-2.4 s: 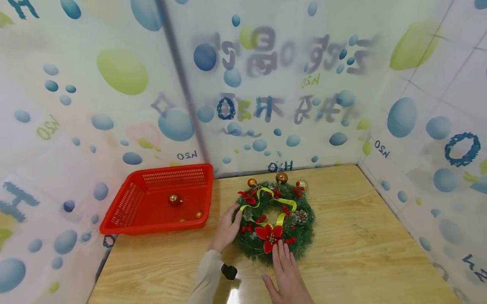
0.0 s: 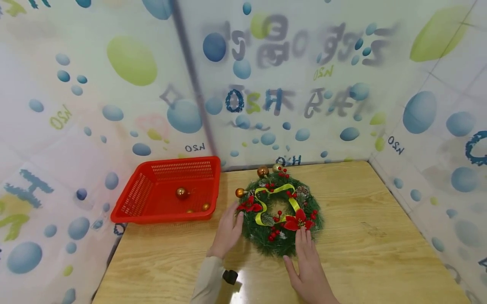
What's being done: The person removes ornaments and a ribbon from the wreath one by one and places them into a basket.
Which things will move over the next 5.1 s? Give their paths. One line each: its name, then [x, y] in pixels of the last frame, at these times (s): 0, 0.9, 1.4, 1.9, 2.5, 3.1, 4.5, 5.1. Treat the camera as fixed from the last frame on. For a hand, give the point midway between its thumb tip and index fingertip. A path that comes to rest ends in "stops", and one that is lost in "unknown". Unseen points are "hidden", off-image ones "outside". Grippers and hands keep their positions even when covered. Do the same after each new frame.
small orange-gold ball ornament: [240, 193] [238, 198] [236, 211] [237, 220] [240, 228] hidden [244, 221] [241, 213]
shiny copper ball ornament: [263, 172] [257, 174] [246, 180] [240, 186] [237, 193] stops
pale gold glitter ball ornament: [278, 169] [269, 168] [254, 171] [244, 176] [237, 182] stops
left hand: [237, 207] [243, 212] [248, 227] [252, 235] [259, 243] [245, 229] [241, 221] [239, 213]
right hand: [286, 244] [280, 251] [295, 236] [299, 229] [302, 223] [294, 239] unknown

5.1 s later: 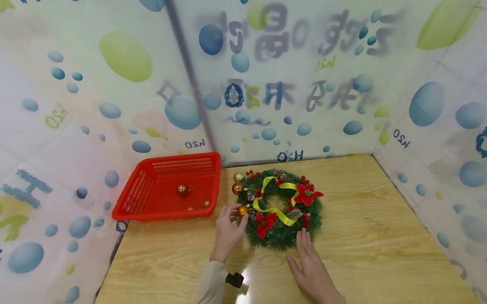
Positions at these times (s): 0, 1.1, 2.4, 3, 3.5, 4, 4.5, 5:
small orange-gold ball ornament: [243, 210] [244, 203] [195, 187] [174, 189] [171, 187] [180, 200] stops
left hand: [240, 210] [242, 202] [193, 188] [171, 189] [168, 186] [164, 188] [178, 183] [202, 187]

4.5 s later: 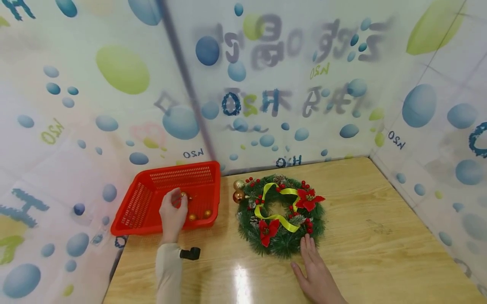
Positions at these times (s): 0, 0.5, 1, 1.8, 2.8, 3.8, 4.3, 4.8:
shiny copper ball ornament: [239, 197] [239, 197] [239, 197] [239, 197] [237, 202] [241, 221] [243, 224] [247, 227]
pale gold glitter ball ornament: [239, 185] [239, 185] [239, 185] [239, 185] [233, 190] [226, 212] [226, 216] [228, 224]
left hand: [179, 193] [203, 196] [224, 207] [240, 226] [247, 240] [268, 257] [273, 259] [279, 259]
right hand: [292, 251] [293, 250] [292, 251] [292, 251] [297, 241] [306, 219] [308, 215] [309, 209]

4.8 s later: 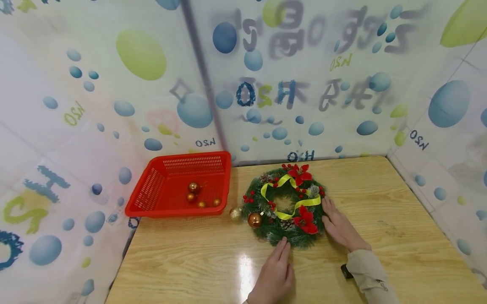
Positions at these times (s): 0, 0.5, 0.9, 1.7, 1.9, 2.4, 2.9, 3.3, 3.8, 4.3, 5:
shiny copper ball ornament: [255, 220] [256, 220] [256, 219] [256, 219] [257, 218] [260, 208] [260, 200] [248, 196] [237, 192] [215, 182] [197, 177]
left hand: [286, 253] [284, 250] [255, 229] [253, 218] [254, 217] [257, 207] [257, 200] [245, 196] [234, 191] [211, 183] [193, 178]
right hand: [319, 206] [326, 213] [320, 223] [313, 227] stops

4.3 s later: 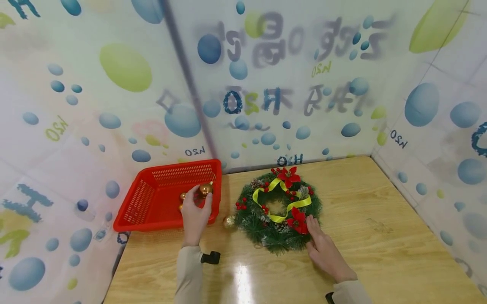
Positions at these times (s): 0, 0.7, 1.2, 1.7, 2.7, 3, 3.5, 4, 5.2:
shiny copper ball ornament: [205, 189] [187, 185] [178, 189] [173, 192] [186, 216] stops
left hand: [202, 190] [183, 186] [175, 191] [169, 193] [168, 196] [178, 195] [198, 195] [224, 202] [241, 220]

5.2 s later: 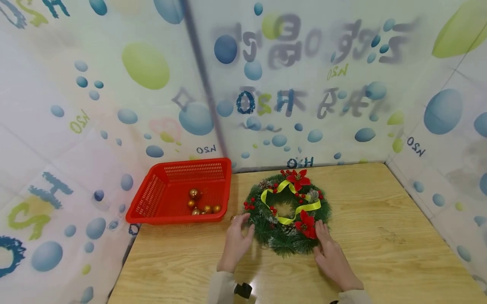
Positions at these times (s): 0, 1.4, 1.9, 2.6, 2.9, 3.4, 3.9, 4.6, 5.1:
pale gold glitter ball ornament: [234, 220] [242, 226] [246, 233] [250, 239] [250, 238] [251, 236] [251, 233] stops
left hand: [248, 220] [261, 224] [267, 231] [269, 237] [248, 230] [248, 237] [250, 234] stops
right hand: [312, 233] [301, 242] [306, 231] [309, 226] [303, 231] [293, 241] stops

